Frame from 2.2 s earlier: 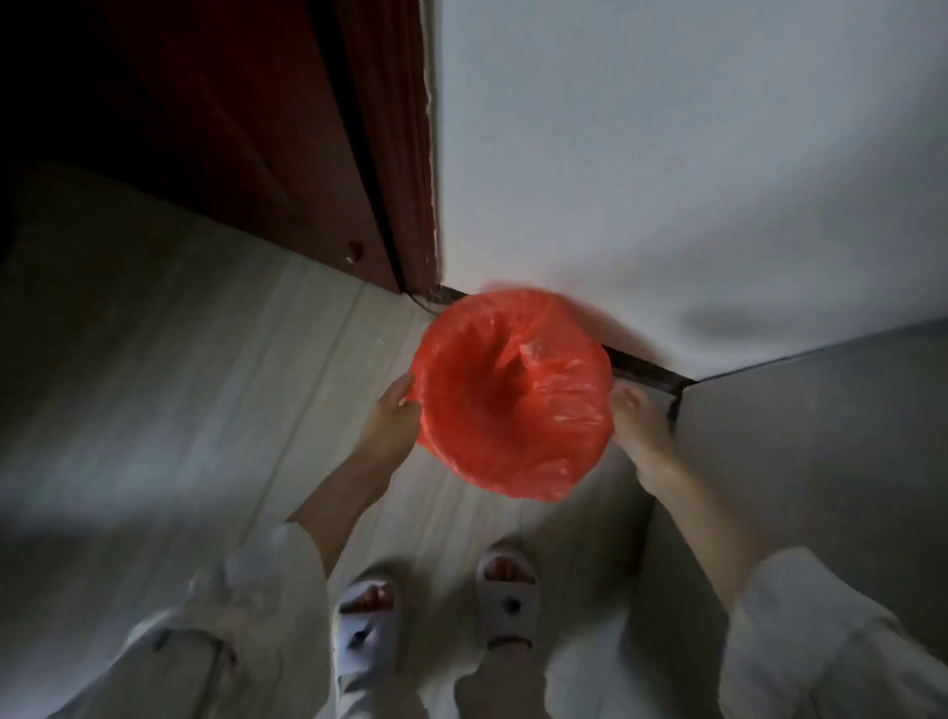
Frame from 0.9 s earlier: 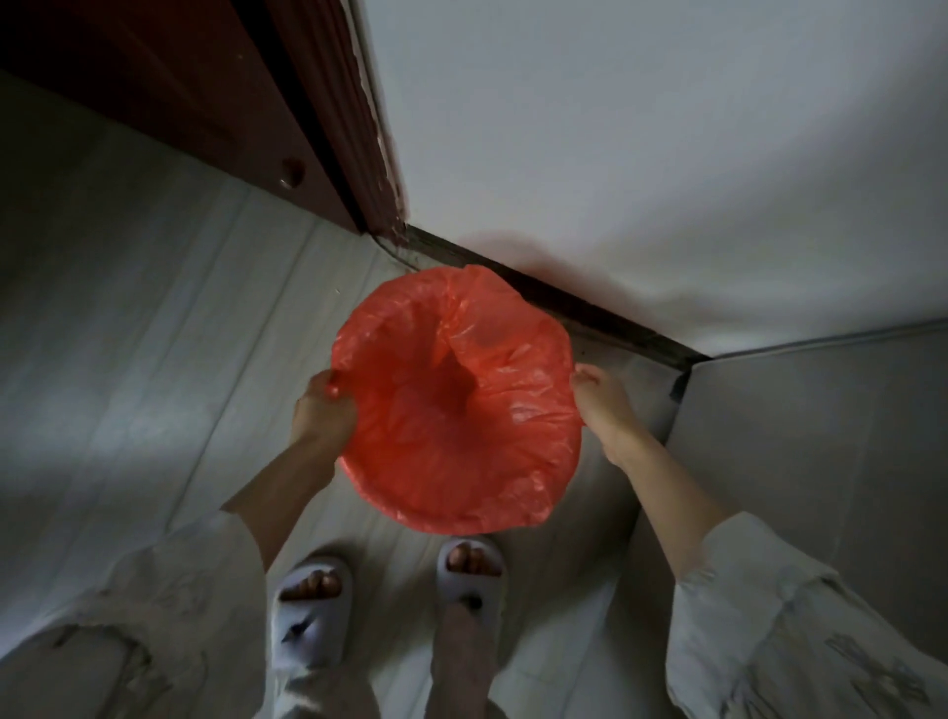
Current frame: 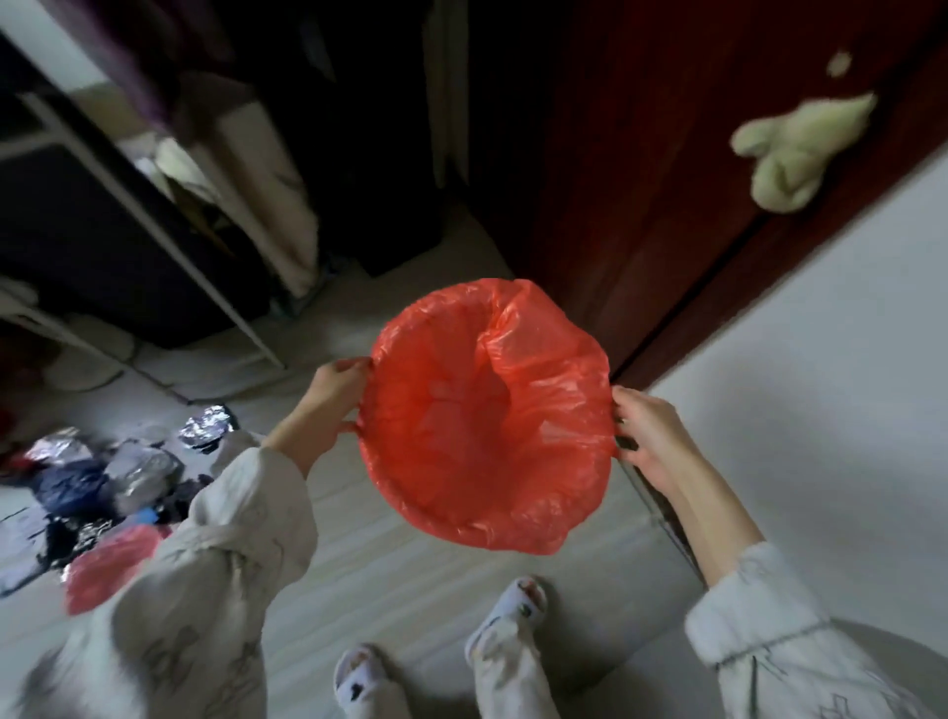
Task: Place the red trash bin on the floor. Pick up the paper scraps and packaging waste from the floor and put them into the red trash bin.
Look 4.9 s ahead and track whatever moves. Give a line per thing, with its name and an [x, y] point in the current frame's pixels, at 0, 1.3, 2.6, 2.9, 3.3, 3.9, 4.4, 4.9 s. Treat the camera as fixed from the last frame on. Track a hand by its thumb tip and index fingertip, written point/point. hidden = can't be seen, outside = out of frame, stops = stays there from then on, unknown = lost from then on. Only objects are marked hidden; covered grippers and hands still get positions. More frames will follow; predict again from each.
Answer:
trash bin with red liner: [486, 415] outside outside outside outside outside outside outside
left hand: [372, 363]/[388, 361] outside outside outside outside outside outside outside
right hand: [607, 388]/[593, 392] outside outside outside outside outside outside outside

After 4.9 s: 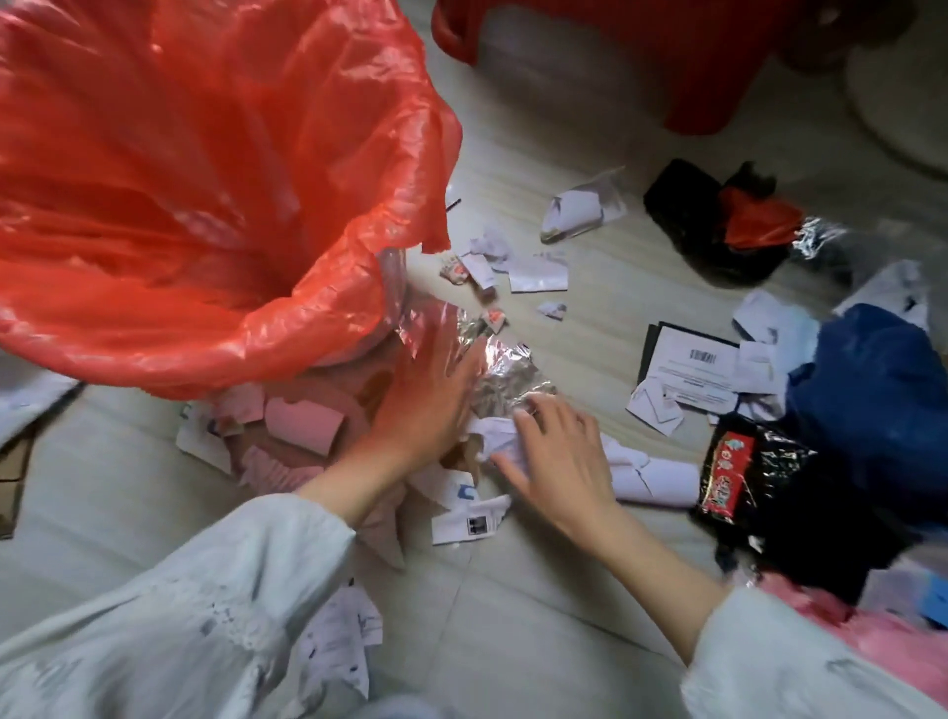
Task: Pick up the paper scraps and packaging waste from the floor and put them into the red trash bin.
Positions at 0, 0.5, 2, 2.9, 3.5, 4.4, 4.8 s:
silver foil wrapper: [496, 368] [483, 403] [245, 279] [245, 279] [245, 279] hidden hidden
crumpled white paper scrap: [499, 440] [550, 439] hidden hidden hidden hidden hidden
small brown cardboard scrap: [385, 406] [385, 406] [385, 406] [450, 470] [507, 302] [263, 262] [263, 262]
white label scraps with QR code: [465, 507] [465, 507] [465, 507] [463, 504] [573, 295] [237, 303] [237, 303]
foil-backed paper scrap: [384, 534] [384, 534] [384, 534] [384, 534] [384, 534] [384, 534] [418, 524]
left hand: [472, 383]/[479, 330] [456, 383]/[471, 373] [417, 489]/[448, 452] [439, 490]/[440, 460] [434, 356]/[485, 311] [247, 525]/[272, 483] [293, 499]/[318, 427]
right hand: [495, 457]/[521, 435] [572, 452]/[559, 438] [503, 437]/[495, 411] [488, 499]/[485, 505] [596, 319]/[588, 308] [361, 514]/[379, 482] [354, 527]/[369, 493]

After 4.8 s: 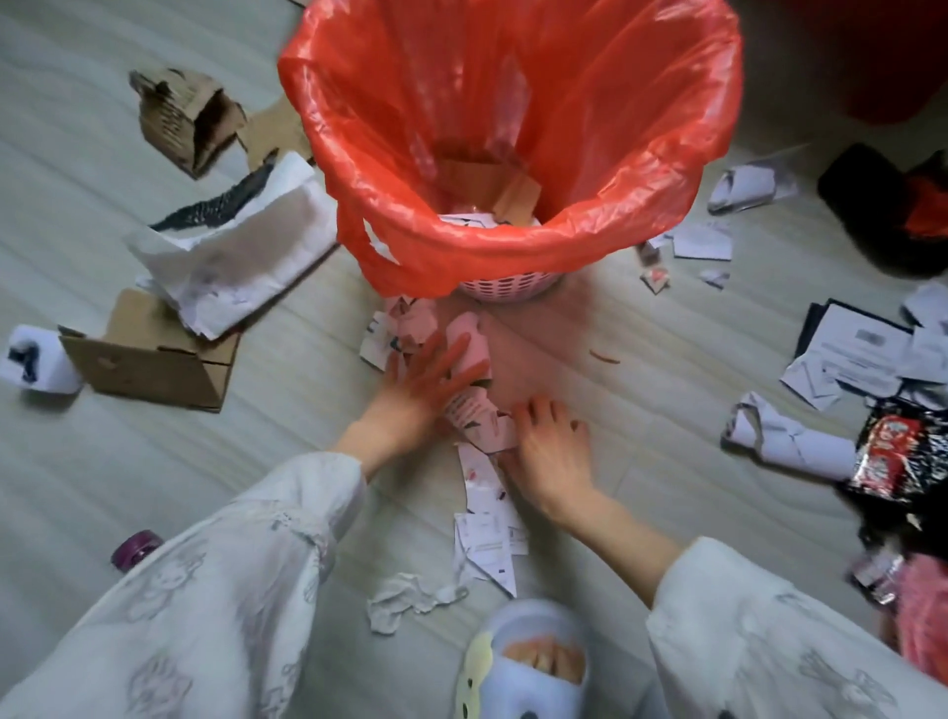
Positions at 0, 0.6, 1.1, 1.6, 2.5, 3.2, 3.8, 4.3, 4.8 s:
torn printed paper pieces: [474, 408] [498, 429] [530, 414] [589, 177] [487, 199] [487, 199] [487, 199] [487, 199] hidden
foil-backed paper scrap: [561, 459] [618, 453] [624, 421] [742, 68] hidden hidden hidden hidden hidden
paper scraps with blue print: [397, 332] [397, 332] [397, 332] [397, 332] [397, 332] [448, 403] [464, 447] [477, 440] [563, 77]
long white label scraps: [487, 526] [487, 526] [487, 526] [487, 526] [487, 526] [518, 504] [523, 499] [550, 474] [641, 160]
left hand: [450, 420]/[485, 357] [464, 446]/[478, 414] [500, 444]/[528, 409] [563, 202]/[578, 117] [421, 455]/[438, 410] [443, 443]/[452, 392] [441, 455]/[452, 415] [457, 448]/[470, 423] [569, 109]/[568, 8]
right hand: [508, 452]/[521, 424] [635, 430]/[625, 420] [650, 396]/[629, 388] [799, 79]/[764, 45] [529, 454]/[523, 433] [541, 496]/[524, 485] [570, 513]/[544, 480] [573, 458]/[569, 449] [753, 165]/[748, 136]

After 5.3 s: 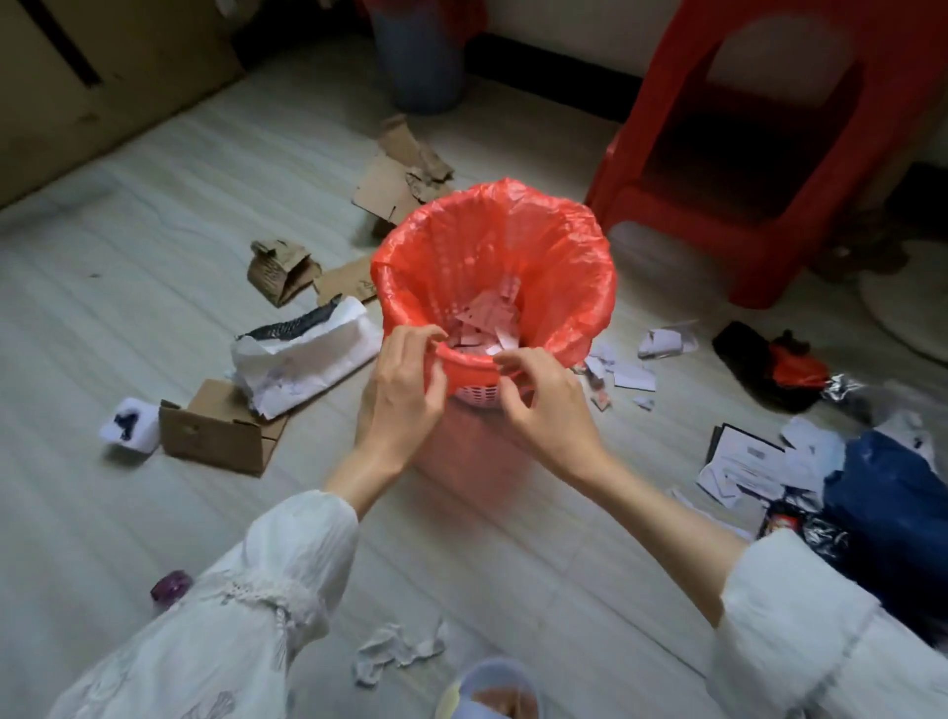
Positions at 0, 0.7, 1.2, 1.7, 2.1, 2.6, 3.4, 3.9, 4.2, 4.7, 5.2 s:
twisted white tissue: [397, 649] [426, 594] [427, 465] [443, 468] [437, 461] [484, 457] [435, 293] hidden hidden hidden hidden
tiny brown stick: [561, 460] [561, 460] [554, 459] [540, 486] [539, 471] [538, 449] hidden hidden hidden hidden hidden
small white paper label: [424, 404] [424, 404] [415, 424] [405, 445] [427, 441] [473, 480] [453, 261] [472, 360] hidden hidden hidden
left hand: [433, 358]/[439, 332] [419, 593]/[421, 591] [420, 443]/[430, 402] [425, 489]/[430, 463] [422, 469]/[425, 440] [468, 468]/[468, 456] [469, 263]/[433, 268] [404, 313]/[413, 297] [250, 380]/[280, 367] [254, 396]/[253, 345] [302, 411]/[297, 362]
right hand: [504, 378]/[491, 358] [545, 510]/[542, 489] [562, 464]/[569, 462] [546, 479]/[555, 480] [534, 485]/[534, 487] [541, 448]/[541, 457] [520, 287]/[510, 288] [494, 319]/[493, 297] [340, 379]/[345, 355] [311, 382]/[309, 347] [327, 359]/[322, 330]

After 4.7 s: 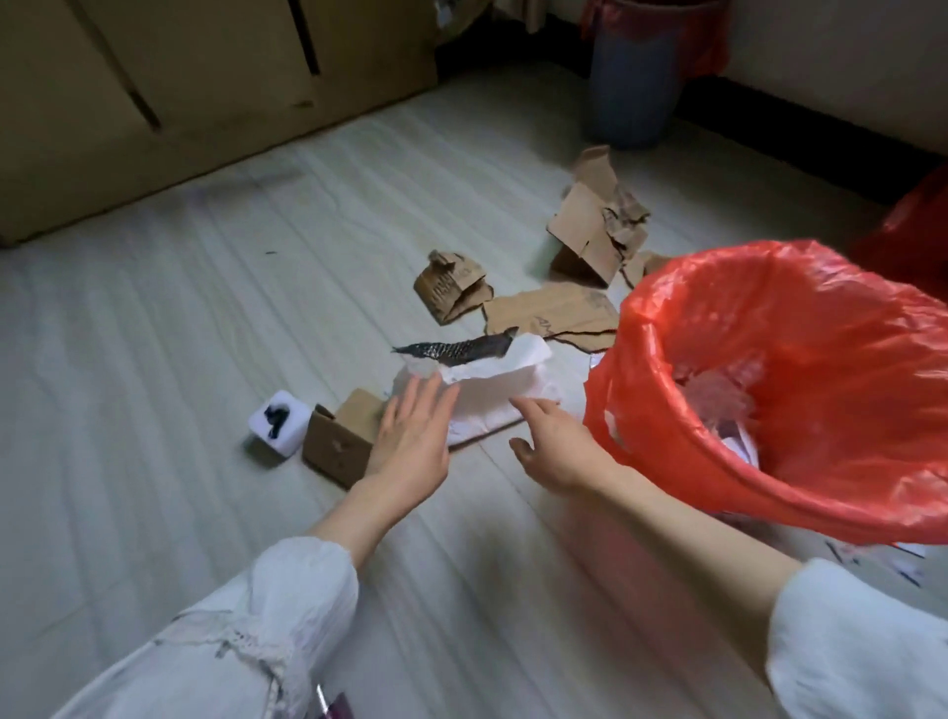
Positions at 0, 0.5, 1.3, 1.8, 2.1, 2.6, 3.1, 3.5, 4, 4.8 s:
white padded mailer: [481, 393] [479, 409] [450, 467] [458, 468] [442, 430] [565, 346] [530, 431] [516, 459] [539, 502] [748, 296]
black bubble wrap strip: [459, 348] [459, 348] [467, 363] [463, 392] [462, 314] [799, 297] [748, 374] stops
left hand: [440, 430]/[452, 372] [456, 448]/[463, 391] [413, 506]/[438, 468] [419, 491]/[441, 472] [403, 459]/[424, 431] [483, 433]/[510, 375] [455, 469]/[494, 425] [457, 451]/[460, 463] [468, 522]/[501, 464] [607, 431]/[638, 386]
right hand: [513, 433]/[511, 389] [506, 399]/[505, 365] [492, 402]/[495, 390] [504, 414]/[502, 409] [513, 345]/[511, 338] [785, 352]/[806, 362] [609, 445]/[608, 451] [603, 515]/[576, 490] [570, 492]/[557, 514] [752, 296]/[770, 326]

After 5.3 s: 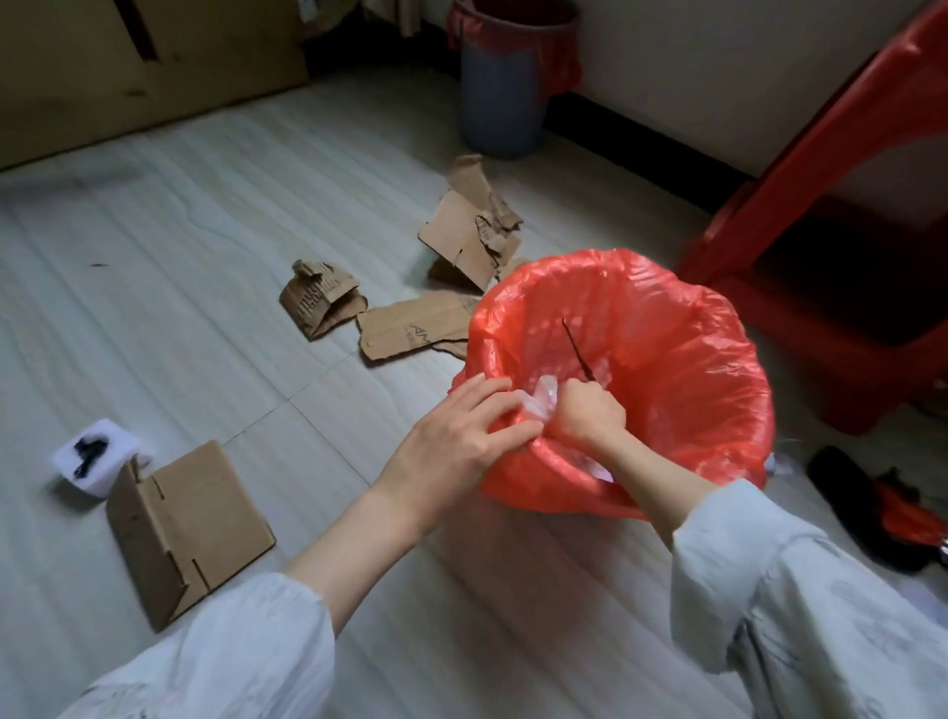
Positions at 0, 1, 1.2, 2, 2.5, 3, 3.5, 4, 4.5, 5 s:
trash bin with red liner: [618, 383] [618, 383] [618, 383] [618, 383] [618, 383] [618, 383] [618, 383] [618, 383] [577, 376] [385, 388]
white padded mailer: [545, 403] [557, 425] stops
white foam block with black center: [95, 455] [95, 455] [95, 455] [89, 449] [118, 470] [197, 427] [256, 443] [413, 340] [601, 448] [601, 448]
folded white paper scrap: [461, 377] [461, 377] [461, 377] [461, 377] [416, 401] [366, 430] [339, 478] [536, 356] hidden hidden
left hand: [494, 430]/[529, 421] [467, 449]/[495, 403] [351, 479]/[381, 440] [102, 494]/[101, 453] [121, 504]/[122, 476] [191, 457]/[195, 431] [244, 475]/[256, 446] [404, 377]/[413, 337] [577, 508]/[560, 495] [382, 569]/[378, 539]
right hand: [551, 414]/[561, 399] [548, 383]/[569, 359] [477, 348]/[475, 332] [404, 398]/[425, 360] [385, 435]/[417, 413] [375, 430]/[396, 412] [355, 477]/[359, 467] [556, 330]/[567, 304] [631, 534]/[628, 512] [485, 571]/[474, 546]

